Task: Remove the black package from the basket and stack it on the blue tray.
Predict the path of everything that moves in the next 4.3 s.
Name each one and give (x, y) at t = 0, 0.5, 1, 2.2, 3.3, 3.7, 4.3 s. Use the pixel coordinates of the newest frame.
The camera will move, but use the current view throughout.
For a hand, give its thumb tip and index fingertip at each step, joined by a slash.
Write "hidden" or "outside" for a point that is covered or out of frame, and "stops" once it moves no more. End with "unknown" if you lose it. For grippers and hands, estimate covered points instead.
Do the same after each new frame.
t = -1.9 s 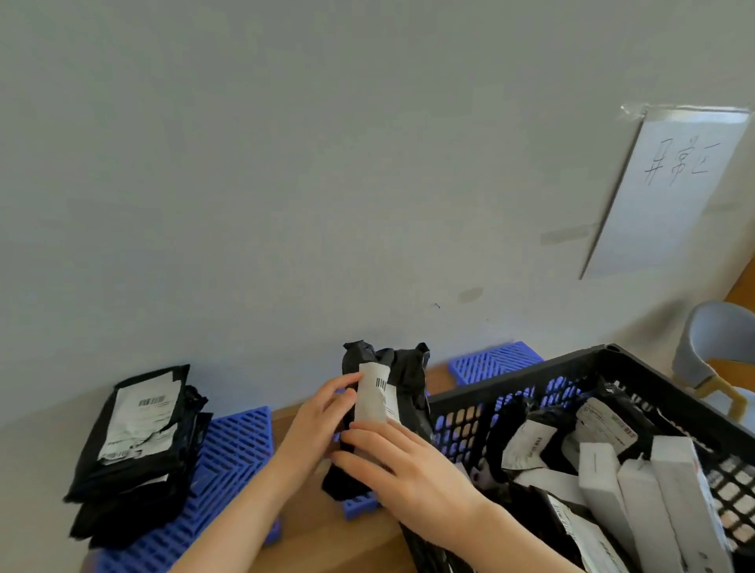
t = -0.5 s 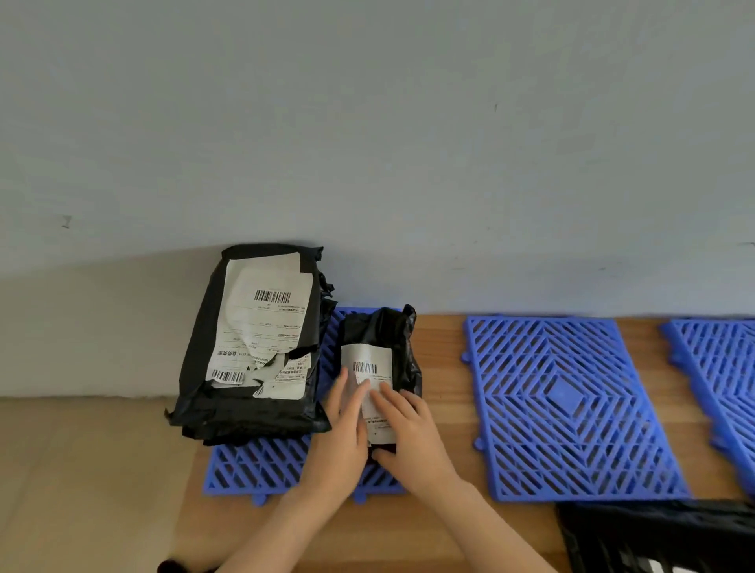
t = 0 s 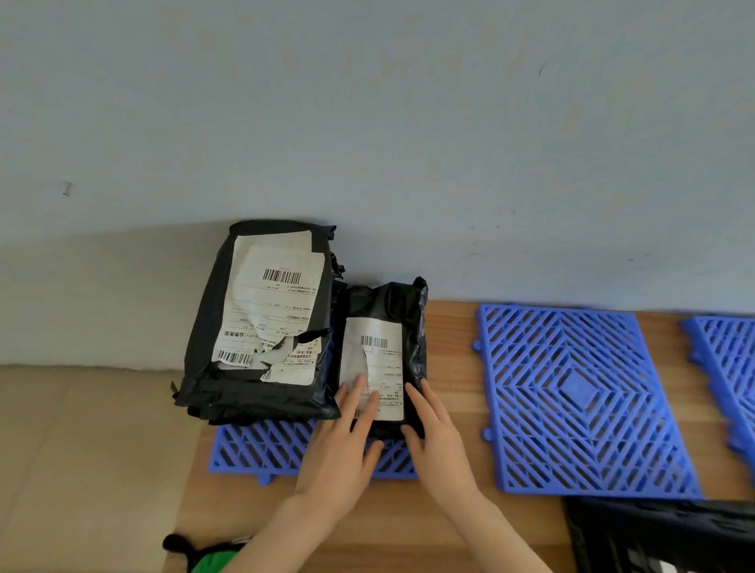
small black package with creased label: (382, 360) (374, 346) (356, 336) stops
left hand: (383, 435)/(378, 385) (389, 421)/(378, 366) outside/(725, 509) outside outside outside (412, 465)/(406, 426)
right hand: (403, 426)/(405, 381) (405, 405)/(412, 357) outside/(754, 505) outside unknown

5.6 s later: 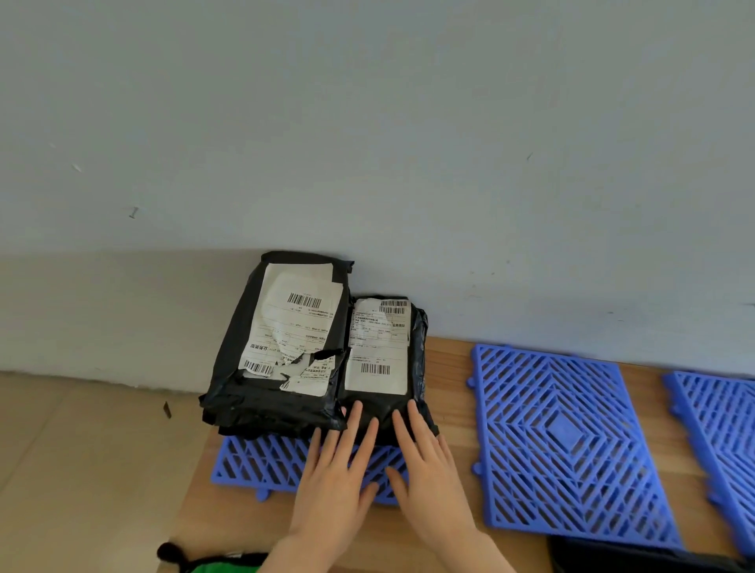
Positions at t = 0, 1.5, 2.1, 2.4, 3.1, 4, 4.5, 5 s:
black package with long white label: (383, 364) (370, 338) stops
black package with smooth white label: hidden outside outside outside (577, 408) (411, 394) (403, 388) (392, 370)
left hand: (374, 513)/(369, 434) outside outside outside outside (405, 470)/(394, 422) (412, 442)/(405, 386) (403, 438)/(400, 386)
right hand: (387, 461)/(399, 406) outside outside outside outside (434, 471)/(452, 404) (414, 433)/(411, 379) (411, 409)/(417, 363)

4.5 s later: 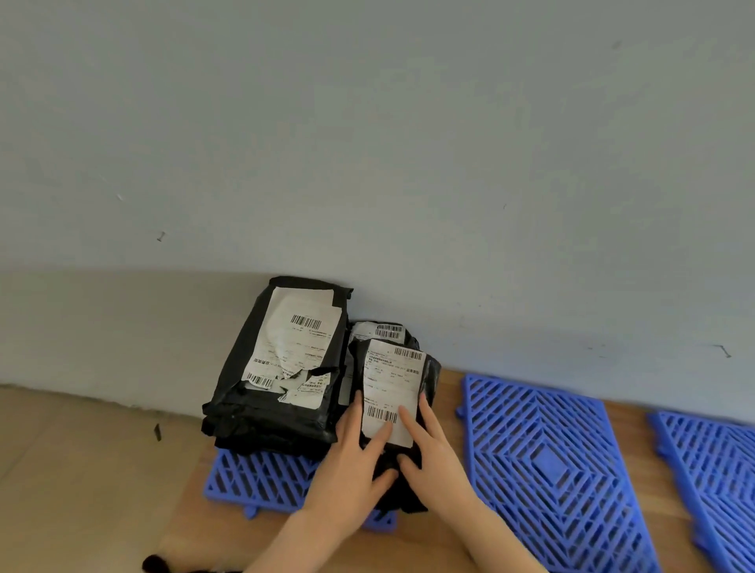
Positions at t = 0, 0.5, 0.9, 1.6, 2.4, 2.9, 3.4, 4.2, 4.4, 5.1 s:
black package with smooth white label: (395, 416) (386, 397) (382, 393) (374, 368) (353, 348) stops
black package with nicked label: outside outside outside outside outside outside outside outside outside (507, 376)
left hand: (399, 460)/(394, 406) (390, 456)/(390, 405) (380, 560)/(376, 472) (395, 479)/(394, 420) outside outside outside outside outside (566, 555)/(560, 452)
right hand: (401, 453)/(401, 401) (399, 428)/(407, 384) (401, 474)/(409, 429) (412, 436)/(417, 394) outside outside outside outside outside (645, 483)/(710, 412)

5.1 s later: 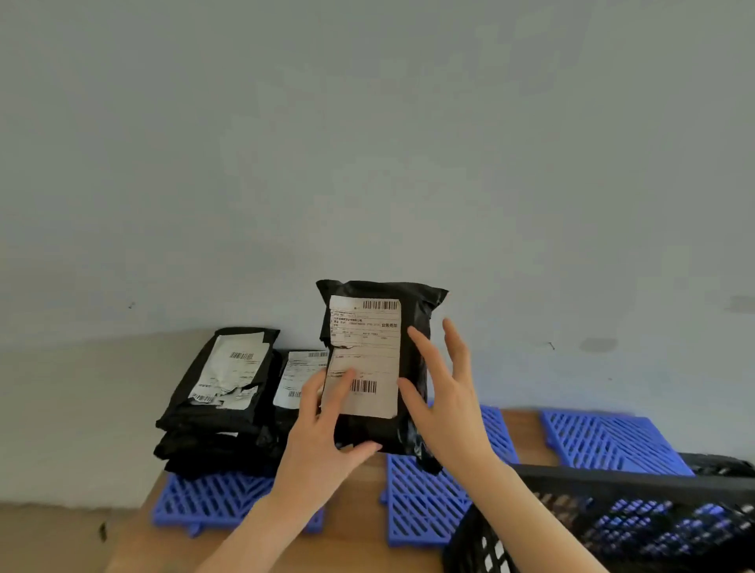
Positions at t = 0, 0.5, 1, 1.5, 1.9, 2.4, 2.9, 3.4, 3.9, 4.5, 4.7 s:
black package with nicked label: (375, 366) (320, 377) (310, 394) (313, 390) (310, 390) (303, 385) stops
black package with torn label: outside outside outside outside outside outside outside outside outside (584, 534) (547, 497)
left hand: (382, 445)/(357, 370) (320, 432)/(306, 378) (312, 429)/(304, 386) (314, 415)/(306, 376) (314, 446)/(313, 402) (324, 421)/(324, 383) (507, 487)/(513, 437) outside outside/(634, 547) (649, 569)/(612, 479) (600, 546)/(570, 446)
right hand: (400, 378)/(408, 327) (330, 423)/(336, 362) (321, 433)/(322, 388) (320, 418)/(324, 379) (322, 427)/(328, 392) (340, 401)/(339, 374) (537, 440)/(524, 417) outside outside (647, 548)/(710, 461) (587, 478)/(668, 418)

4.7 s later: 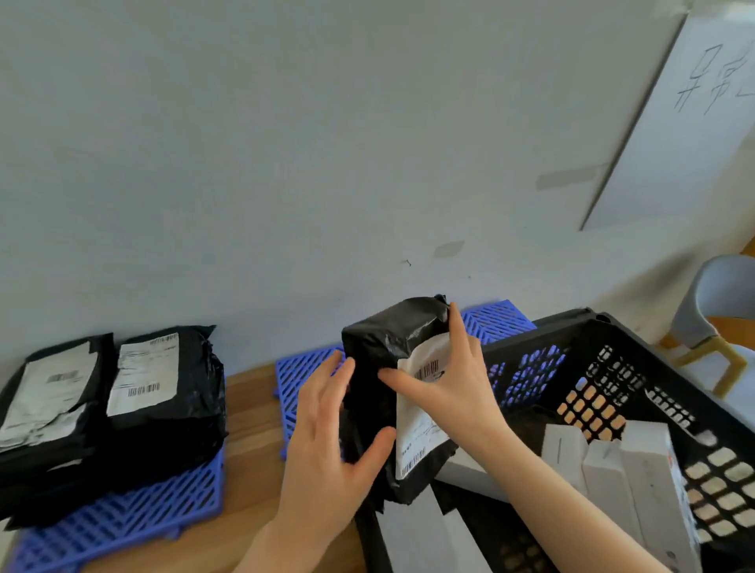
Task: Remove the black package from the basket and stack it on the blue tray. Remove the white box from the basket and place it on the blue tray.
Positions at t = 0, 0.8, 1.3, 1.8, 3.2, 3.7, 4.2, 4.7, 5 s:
black package with torn label: (407, 396) (199, 365) (168, 377) (183, 381) (162, 372) stops
white box with printed photos: (563, 455) (563, 455) (563, 455) (563, 455) (563, 455) (565, 475) (558, 479) (506, 410) (445, 369)
left hand: (391, 428)/(351, 353) (186, 397)/(101, 340) (110, 379)/(72, 348) (141, 389)/(132, 354) (344, 412)/(351, 375) (534, 447)/(532, 399) (529, 459)/(524, 408) (533, 480)/(480, 365) (460, 434)/(416, 341)
right hand: (379, 375)/(453, 297) (180, 334)/(165, 286) (141, 370)/(136, 337) (152, 368)/(153, 343) (401, 392)/(398, 364) (553, 471)/(552, 400) (558, 489)/(540, 418) (509, 406)/(505, 340) (438, 338)/(455, 283)

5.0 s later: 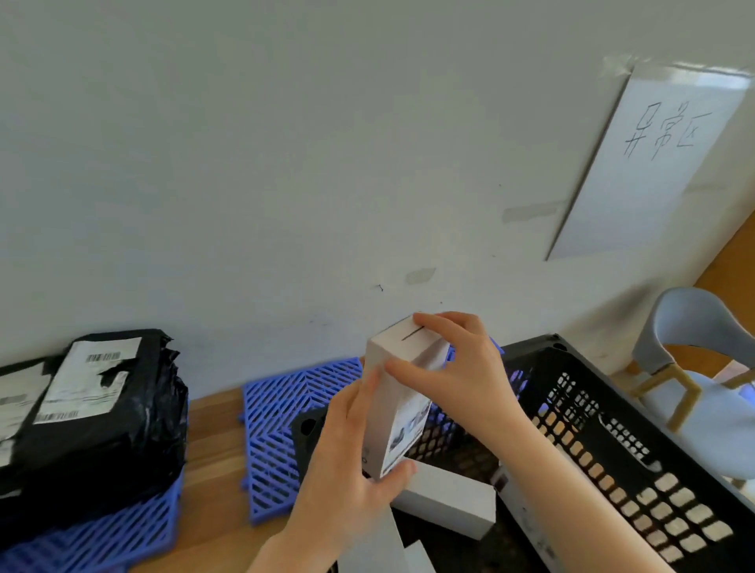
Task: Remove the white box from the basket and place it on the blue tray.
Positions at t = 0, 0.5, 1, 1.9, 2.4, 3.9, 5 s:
white box with printed photos: (401, 396) (232, 358) (239, 353) (268, 396) (271, 402) stops
white box with red mark and barcode: (525, 520) (525, 520) hidden hidden hidden (558, 507) (490, 382)
left hand: (414, 462)/(371, 369) (237, 397)/(205, 341) (259, 410)/(224, 348) (275, 436)/(259, 395) (258, 400)/(258, 377) (517, 519)/(514, 465) (477, 471)/(451, 370)
right hand: (389, 366)/(411, 313) (276, 373)/(285, 307) (263, 372)/(276, 330) (284, 410)/(277, 374) (268, 377)/(273, 348) (539, 510)/(525, 455) (507, 372)/(507, 331)

